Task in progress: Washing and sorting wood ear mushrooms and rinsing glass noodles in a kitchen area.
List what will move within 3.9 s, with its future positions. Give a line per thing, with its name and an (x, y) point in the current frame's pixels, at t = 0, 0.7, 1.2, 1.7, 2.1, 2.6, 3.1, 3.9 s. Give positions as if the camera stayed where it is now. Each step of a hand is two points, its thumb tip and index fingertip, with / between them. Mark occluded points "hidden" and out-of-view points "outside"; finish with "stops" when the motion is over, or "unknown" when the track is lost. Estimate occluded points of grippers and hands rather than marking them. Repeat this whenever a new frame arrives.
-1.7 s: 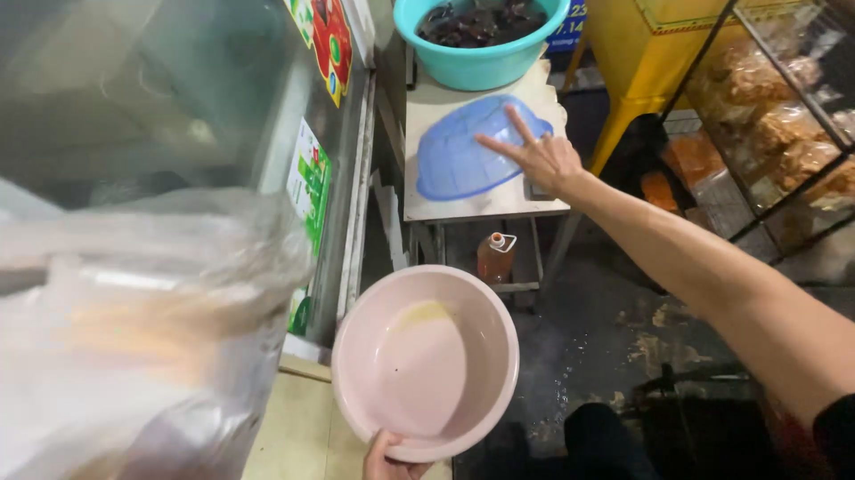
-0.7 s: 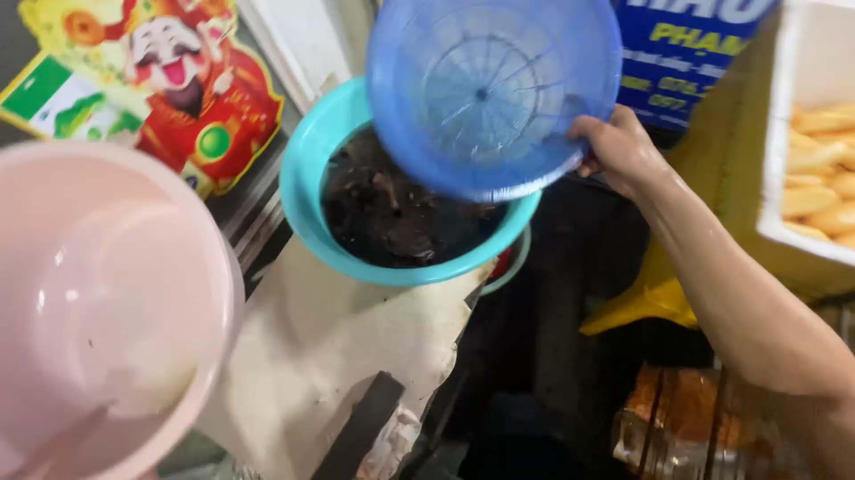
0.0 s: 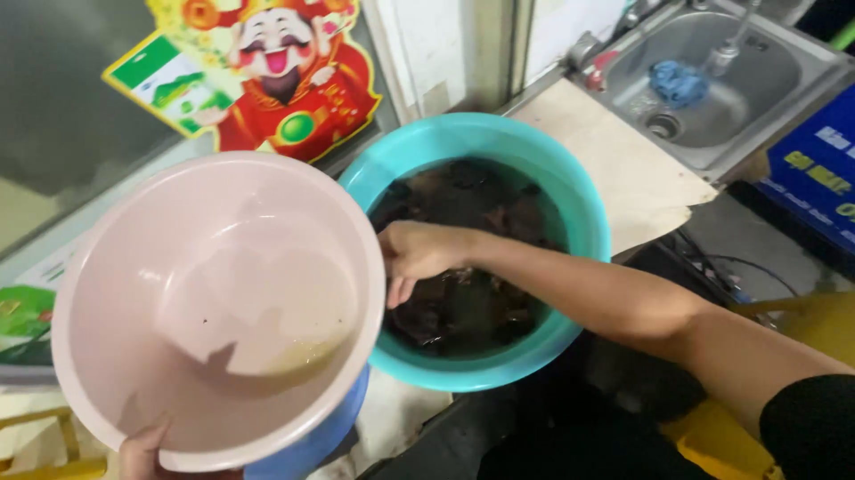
pink plastic basin: hidden (746, 95) (705, 129) (692, 144) (699, 142) (705, 143) (712, 133) (715, 117)
blue dishcloth: (677, 83) (677, 83) (677, 83) (691, 123) (723, 125) (683, 130) (648, 159) (817, 90)
flexible metal faucet with spray head: (723, 57) (769, 79) (726, 101) (726, 101) (726, 101) (726, 101) (726, 101) (716, 105)
right hand: (384, 283)/(370, 286) (770, 94)/(766, 73) (744, 63)/(744, 21) (710, 129)/(692, 118) (730, 125)/(714, 113) (690, 145)/(674, 133) (660, 159)/(648, 153) (738, 91)/(726, 89)

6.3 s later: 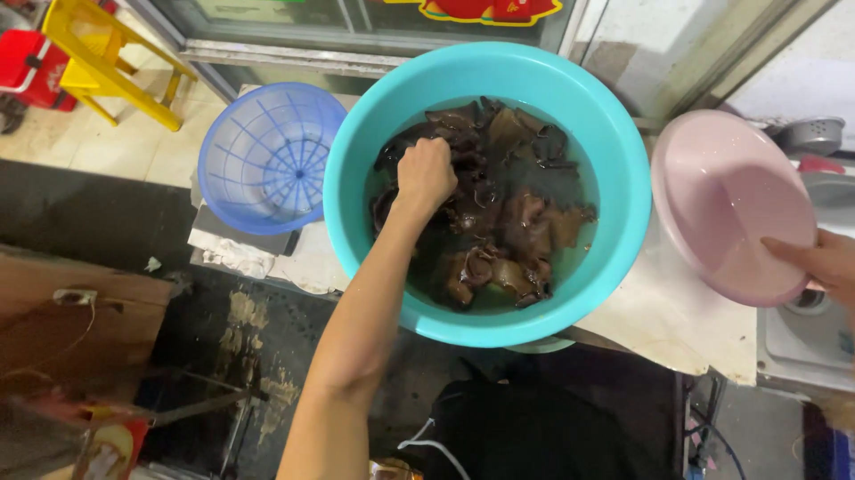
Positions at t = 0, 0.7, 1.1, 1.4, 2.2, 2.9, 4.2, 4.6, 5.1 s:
pink plastic basin: (733, 207) (664, 165) stops
handful of wood ear mushrooms: (448, 144) (463, 97) (479, 67) (502, 63) (671, 158) stops
handful of wood ear mushrooms: hidden hidden hidden hidden hidden (452, 129) (478, 75) (549, 84) (538, 108)
left hand: (447, 166)/(438, 160) (456, 78)/(457, 69) (430, 79)/(464, 73) (446, 103)/(464, 135) (416, 119)/(417, 99) (417, 121)/(407, 105) (469, 64)/(501, 67) (479, 83)/(495, 90) (438, 203)/(454, 163)
right hand: (766, 242)/(767, 238) (471, 129)/(464, 50) (473, 73)/(484, 50) (509, 76)/(523, 44) (576, 143)/(606, 104) (469, 127)/(492, 118) (445, 114)/(503, 25) (529, 110)/(579, 30) (525, 122)/(569, 53)

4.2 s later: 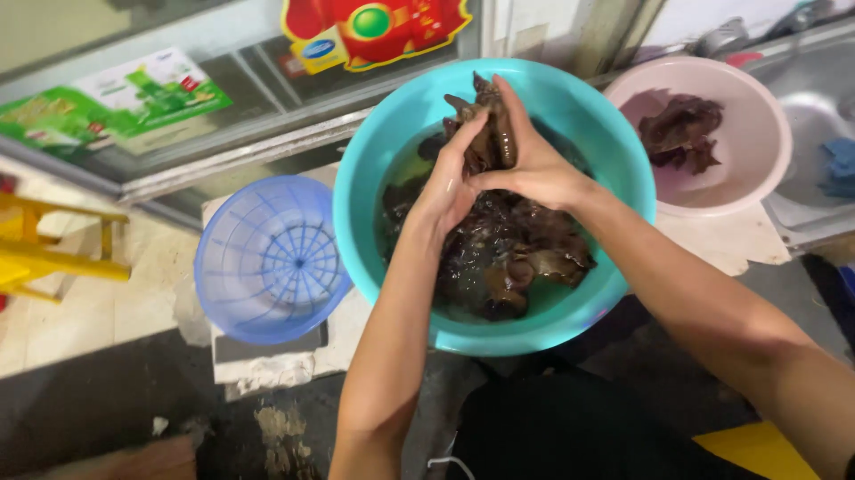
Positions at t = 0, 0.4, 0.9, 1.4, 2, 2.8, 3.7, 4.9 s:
handful of wood ear mushrooms: (485, 128) (566, 111) (561, 135) (509, 193) (490, 180) (503, 127) (667, 103) (561, 177)
left hand: (476, 121)/(495, 113) (495, 136)/(495, 134) (464, 256)/(464, 212) (420, 262)/(393, 214) (451, 268)/(409, 193) (415, 154)/(407, 142) (462, 182)/(425, 141) (402, 178)/(401, 163)
right hand: (470, 175)/(494, 76) (544, 144)/(564, 60) (541, 156)/(555, 80) (496, 210)/(496, 152) (471, 222)/(512, 128) (501, 138)/(504, 106) (647, 137)/(645, 92) (534, 196)/(512, 151)

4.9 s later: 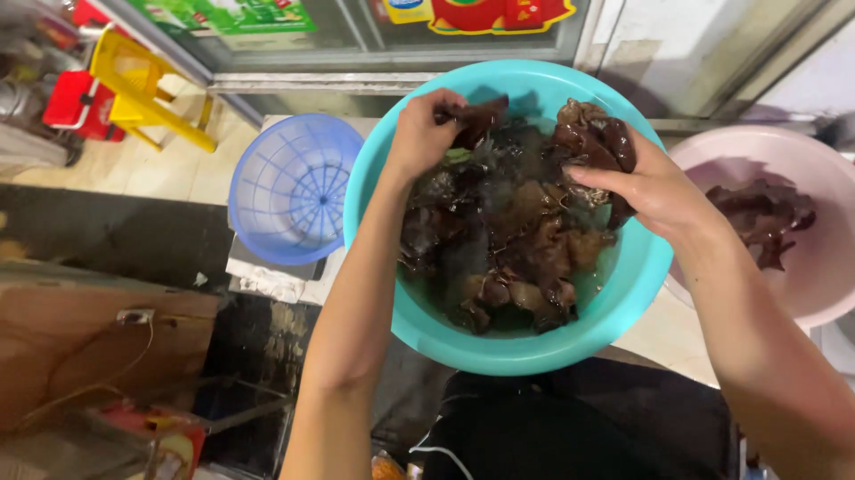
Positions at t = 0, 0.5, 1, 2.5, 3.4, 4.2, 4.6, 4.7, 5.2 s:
handful of wood ear mushrooms: (593, 149) (527, 151) (609, 143) (763, 220) (763, 220) (763, 220) (763, 220) hidden hidden
handful of wood ear mushrooms: hidden hidden hidden (528, 93) (712, 59) outside (816, 156) (775, 181) (775, 181)
left hand: (459, 124)/(462, 109) (514, 176)/(512, 141) (380, 163)/(371, 148) (535, 77)/(536, 69) (636, 67)/(632, 66) (747, 178)/(759, 162) (562, 19)/(575, 36) (521, 35)/(521, 59) (472, 132)/(455, 137)
right hand: (573, 174)/(572, 124) (528, 141)/(516, 134) (616, 164)/(632, 133) (587, 87)/(572, 72) (747, 122)/(775, 80) outside (847, 164)/outside (854, 154)/outside (579, 196)/(577, 182)

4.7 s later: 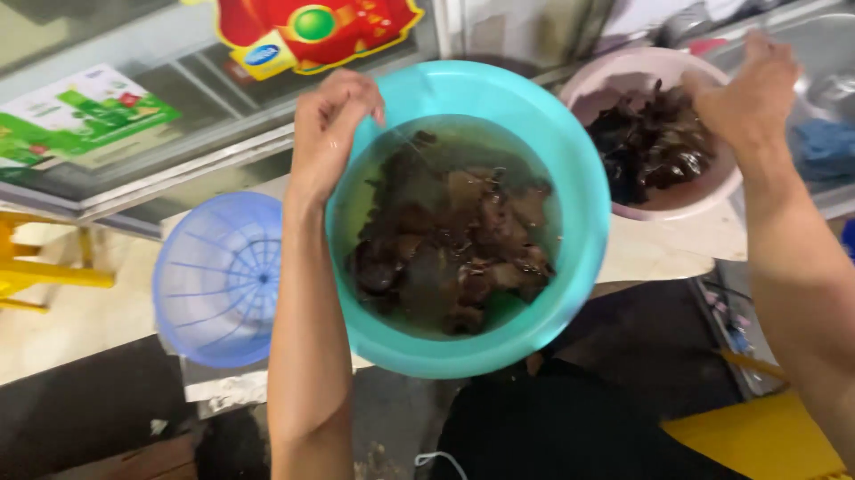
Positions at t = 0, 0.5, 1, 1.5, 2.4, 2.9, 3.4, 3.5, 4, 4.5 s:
handful of wood ear mushrooms: hidden (480, 211) (498, 151) (446, 144) (635, 64) (652, 137) stops
handful of wood ear mushrooms: hidden hidden hidden hidden (502, 220) (502, 220) (497, 194) (508, 180) (539, 129) (526, 161)
left hand: (371, 90)/(381, 110) (366, 183)/(351, 194) (427, 160)/(412, 149) (447, 104)/(439, 98) (401, 165)/(395, 153) (372, 171)/(366, 170) (396, 187)/(374, 180) (400, 190)/(384, 188) (405, 167)/(390, 154) (478, 107)/(478, 118)
right hand: (673, 81)/(718, 49) (488, 202)/(481, 190) (539, 105)/(522, 93) (476, 131)/(480, 82) (637, 38)/(653, 34) (528, 160)/(544, 158) (519, 184)/(521, 181) (528, 167)/(521, 165) (581, 75)/(549, 71) (553, 96)/(519, 107)

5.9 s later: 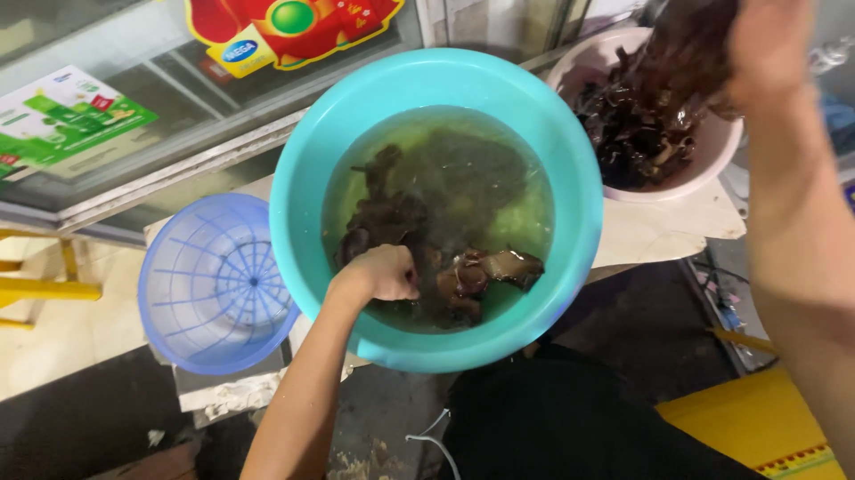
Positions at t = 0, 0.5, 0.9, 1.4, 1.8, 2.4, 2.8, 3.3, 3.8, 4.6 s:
handful of wood ear mushrooms: hidden (643, 117) (638, 111) (611, 123) stops
large wood ear mushroom clump: hidden hidden hidden (361, 237) (378, 232) (353, 213) (341, 142) (353, 132) (278, 97) (539, 29)
small wood ear mushroom piece: (378, 171) (378, 171) (378, 171) (378, 171) (370, 182) (412, 136) (448, 213) (457, 190) (497, 178) (626, 73)
left hand: (410, 294)/(408, 288) (418, 188)/(411, 185) (532, 165)/(529, 163) (441, 264)/(439, 259) (348, 234)/(342, 227) (343, 177)/(337, 187) (336, 122)/(326, 129) (324, 107)/(320, 105) (230, 72)/(213, 50) outside

